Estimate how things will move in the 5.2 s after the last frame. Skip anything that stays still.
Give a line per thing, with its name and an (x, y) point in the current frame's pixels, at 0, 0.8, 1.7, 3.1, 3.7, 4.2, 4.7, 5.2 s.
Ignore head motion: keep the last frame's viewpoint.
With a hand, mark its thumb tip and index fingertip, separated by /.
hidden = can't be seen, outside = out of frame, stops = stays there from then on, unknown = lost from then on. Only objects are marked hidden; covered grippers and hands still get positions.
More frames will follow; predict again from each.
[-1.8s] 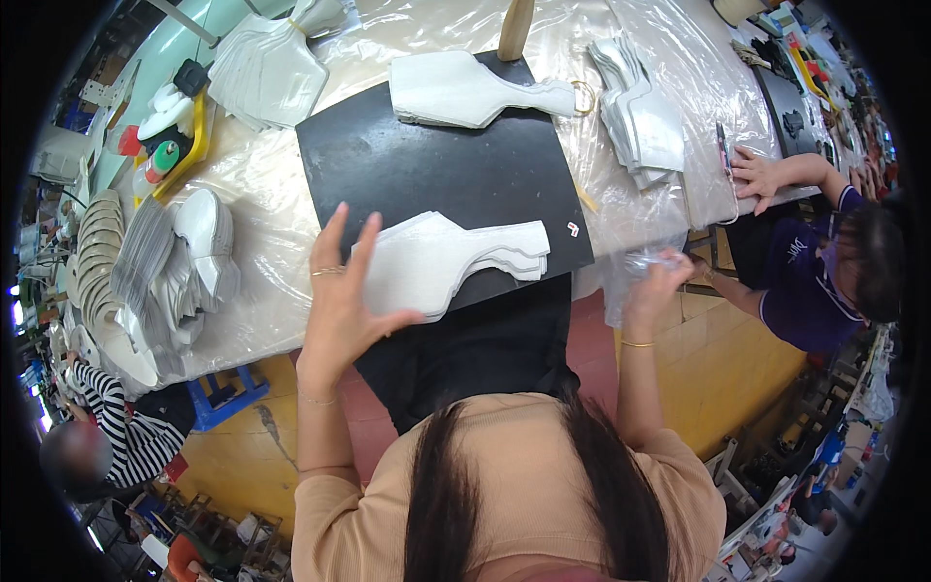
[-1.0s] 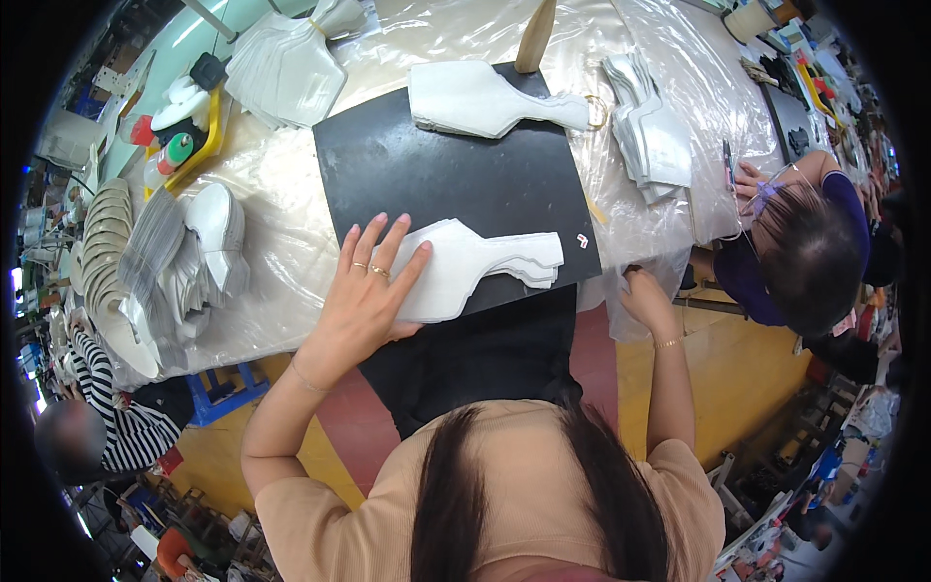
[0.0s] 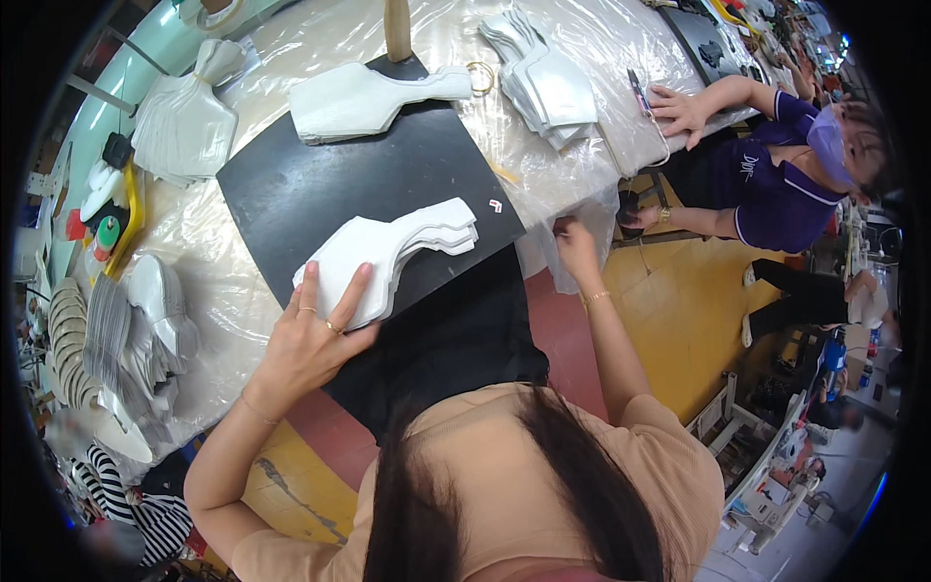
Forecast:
stack of plain white shoe panels: (381, 259) (381, 259) (332, 228) (362, 227) (457, 162) (357, 163) (357, 189) (361, 200)
stack of plain white shoe panels: (367, 100) (367, 100) (367, 100) (367, 100) (372, 107) (399, 218) (373, 206) hidden
left hand: (350, 329)/(366, 322) (343, 328)/(380, 322) (288, 261)/(254, 228) (232, 191)/(274, 181) (334, 132)/(305, 110) (364, 236)/(332, 222) (366, 228)/(292, 169) (379, 247)/(321, 175)
right hand: (557, 233)/(557, 228) (567, 245)/(571, 233) (407, 222)/(381, 180) (377, 242)/(374, 211) (470, 186)/(482, 147) (387, 170)/(382, 141) (406, 224)/(380, 161) (396, 229)/(378, 170)

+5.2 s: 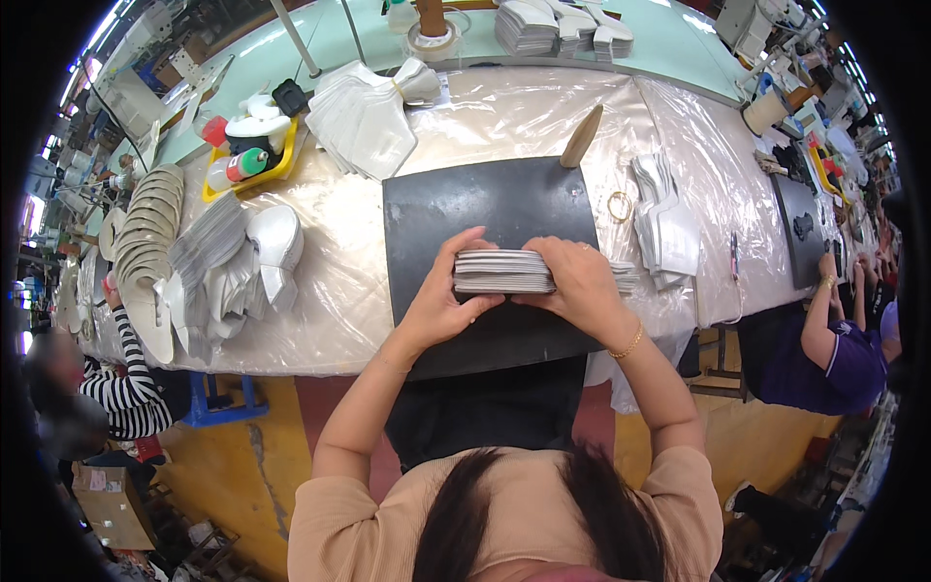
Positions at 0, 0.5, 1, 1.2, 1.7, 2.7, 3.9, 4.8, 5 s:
stack of plain white shoe panels: (512, 271) (506, 282) (418, 135) (479, 109) (479, 121) stops
stack of white shoe panels with logos: (665, 226) (665, 226) (665, 226) (665, 226) (665, 226) (652, 221) (601, 194) (484, 253) (480, 287)
left hand: (501, 311)/(482, 233) (502, 316)/(485, 260) (351, 157)/(374, 137) (435, 95)/(439, 100) (455, 112)/(416, 97) (502, 290)/(509, 256) (490, 239)/(489, 197) (425, 227)/(480, 237) (460, 257)/(471, 252)
right hand: (520, 303)/(529, 252) (517, 309)/(521, 260) (531, 279)/(538, 265) (491, 331)/(493, 325) (708, 234)/(706, 249) (654, 219)/(675, 232) (566, 264)/(610, 216) (526, 259)/(524, 253) (496, 302)/(484, 298)

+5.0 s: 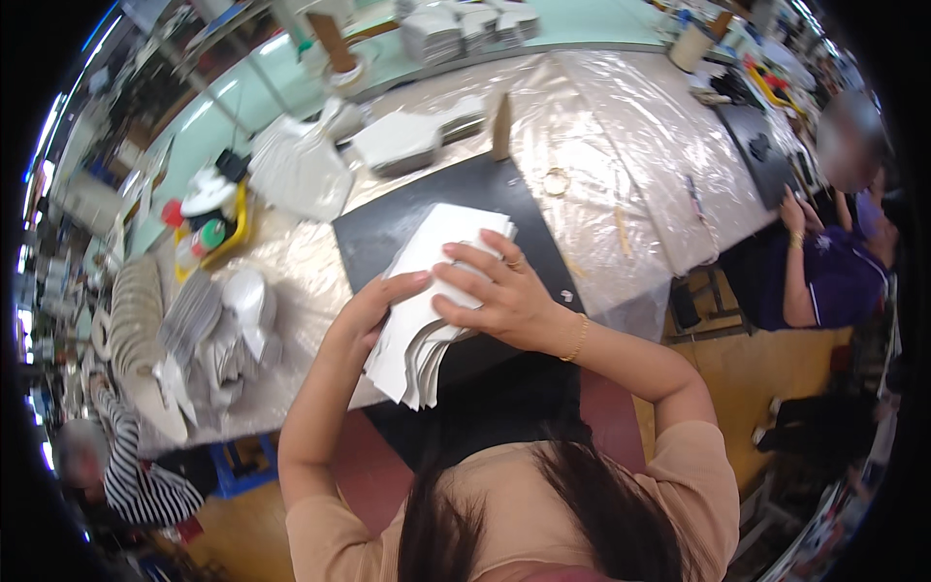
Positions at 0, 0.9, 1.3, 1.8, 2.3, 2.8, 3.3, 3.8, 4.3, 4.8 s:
stack of white shoe panels with logos: (436, 298) (439, 235) (450, 269) (463, 270) (480, 267) (495, 273) (561, 221) (495, 273) (450, 259) (446, 245)
smaller stack of white shoe panels with logos: hidden hidden hidden hidden hidden hidden (407, 249) (419, 249) (373, 247) (373, 247)
left hand: (415, 274)/(428, 267) (440, 249)/(418, 221) (384, 274)/(434, 246) (425, 297)/(417, 256) (439, 288)/(417, 258) (442, 285)/(414, 261) (404, 252)/(390, 216) (438, 246)/(443, 203) (410, 284)/(374, 248) (412, 290)/(384, 279)
right hand: (458, 308)/(443, 308) (469, 281)/(490, 211) (463, 272)/(487, 220) (487, 278)/(486, 235) (515, 261)/(508, 229) (526, 255)/(504, 239) (566, 233)/(576, 200) (495, 294)/(484, 258) (453, 264)/(439, 209) (462, 290)/(459, 250)

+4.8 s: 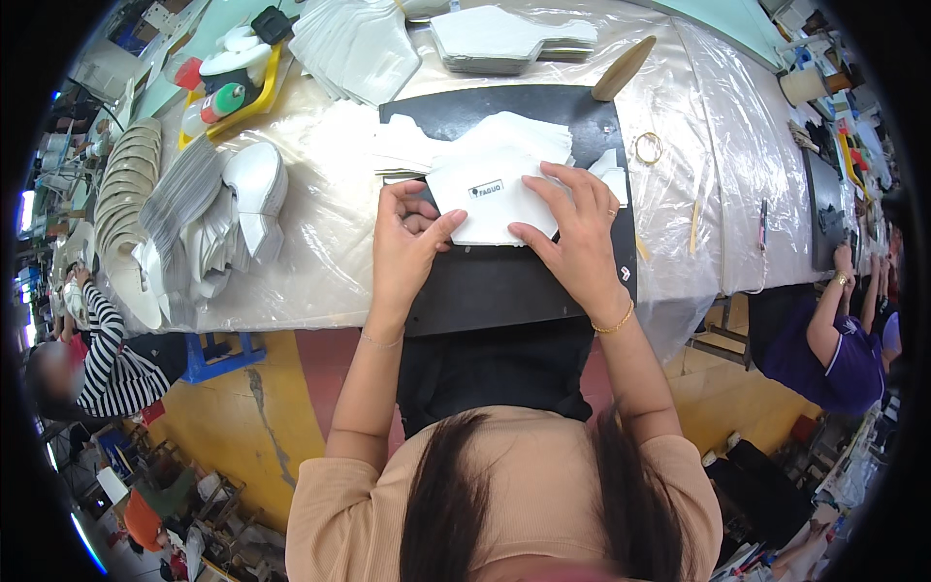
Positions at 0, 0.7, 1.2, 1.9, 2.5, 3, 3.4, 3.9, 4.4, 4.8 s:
single white shoe panel with FAGUO label: (502, 201) (507, 223) (520, 305) (516, 287) (510, 296) (510, 301) (511, 301) (511, 302) (515, 299) (523, 305)
left hand: (459, 210)/(427, 187) (445, 221)/(427, 209) (455, 309)/(416, 276) (486, 313)/(487, 275) (463, 288)/(463, 262) (486, 294)/(491, 279) (492, 293)/(501, 274) (493, 298)/(502, 271) (499, 289)/(503, 266) (506, 289)/(515, 271)
right hand: (518, 227)/(531, 183) (542, 211)/(564, 159) (581, 279)/(606, 247) (510, 313)/(508, 290) (508, 309)/(513, 284) (497, 319)/(511, 295) (496, 318)/(509, 295) (501, 312)/(511, 301) (508, 318)/(517, 298) (513, 313)/(514, 309)

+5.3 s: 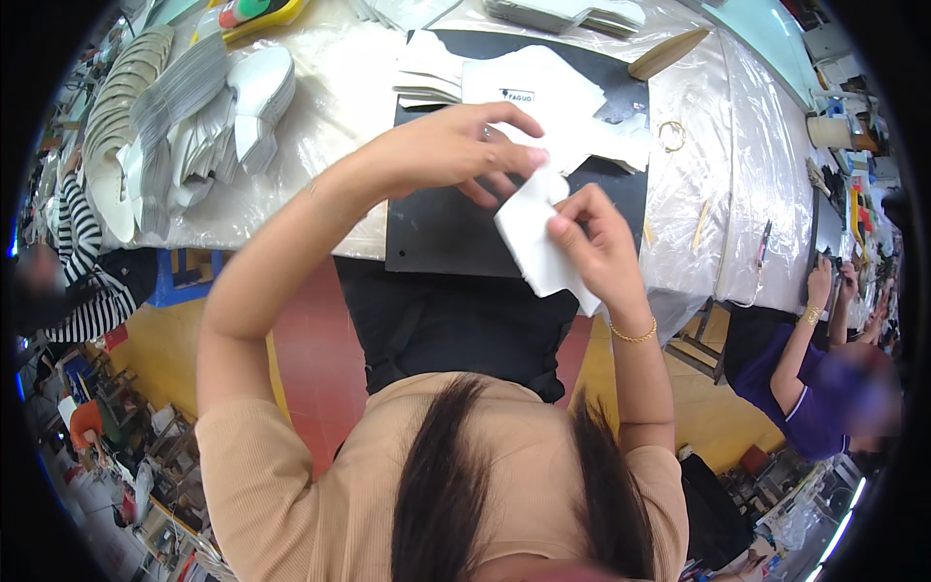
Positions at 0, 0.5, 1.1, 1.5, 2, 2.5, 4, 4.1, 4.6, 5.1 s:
single white shoe panel with FAGUO label: (545, 237) (586, 212) (601, 225) (590, 258) (556, 234) (531, 229) (575, 268) (575, 268) (549, 278) (581, 255)
left hand: (535, 156)/(534, 144) (544, 233)/(573, 193) (560, 269)/(591, 209) (565, 216)/(577, 194) (509, 166)/(545, 187) (509, 215)/(509, 211) (571, 206)/(567, 209) (572, 208)/(561, 210) (573, 226)/(563, 211) (525, 276)/(542, 238)
right hand: (546, 219)/(560, 224) (587, 212)/(594, 193) (619, 236)/(602, 196) (624, 245)/(587, 205) (550, 247)/(559, 236) (515, 243)/(520, 230) (598, 259)/(563, 196) (601, 256)/(563, 197) (619, 267)/(550, 242) (604, 272)/(553, 227)

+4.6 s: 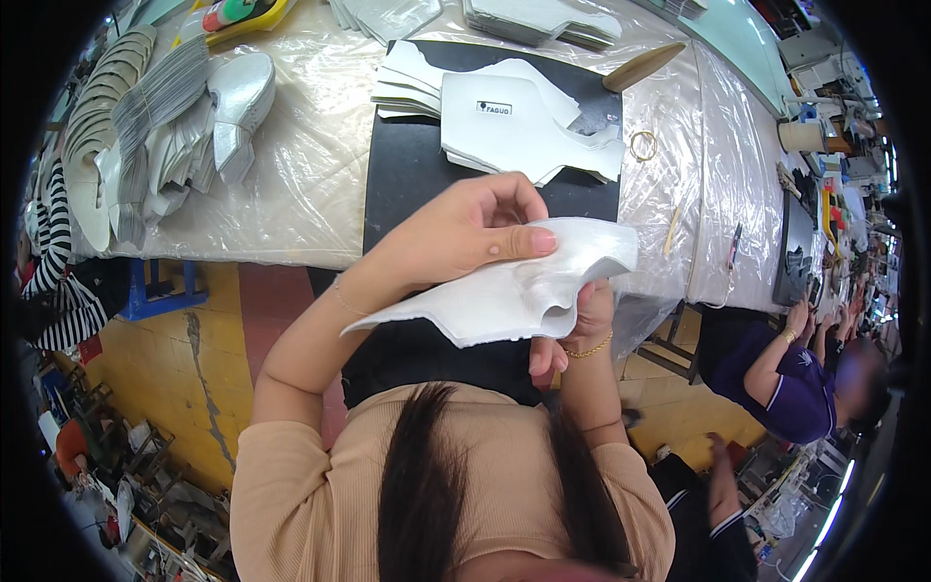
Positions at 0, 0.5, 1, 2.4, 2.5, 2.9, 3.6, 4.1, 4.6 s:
single white shoe panel with FAGUO label: (527, 287) (559, 263) (547, 269) (576, 250) (590, 242) (522, 242) (470, 245) (462, 249) (454, 250)
left hand: (551, 235)/(540, 221) (507, 285)/(523, 248) (480, 231)/(502, 207) (496, 211)/(496, 197) (511, 223)/(514, 202) (497, 227)/(498, 217) (456, 286)/(460, 233) (450, 296)/(450, 249) (418, 300)/(416, 256)
right hand: (595, 274)/(527, 251) (580, 279)/(529, 236) (593, 279)/(572, 256) (662, 241)/(641, 242) (662, 238)/(636, 239) (557, 212)/(544, 231) (495, 226)/(485, 233) (501, 248)/(502, 228) (479, 258)/(477, 217)

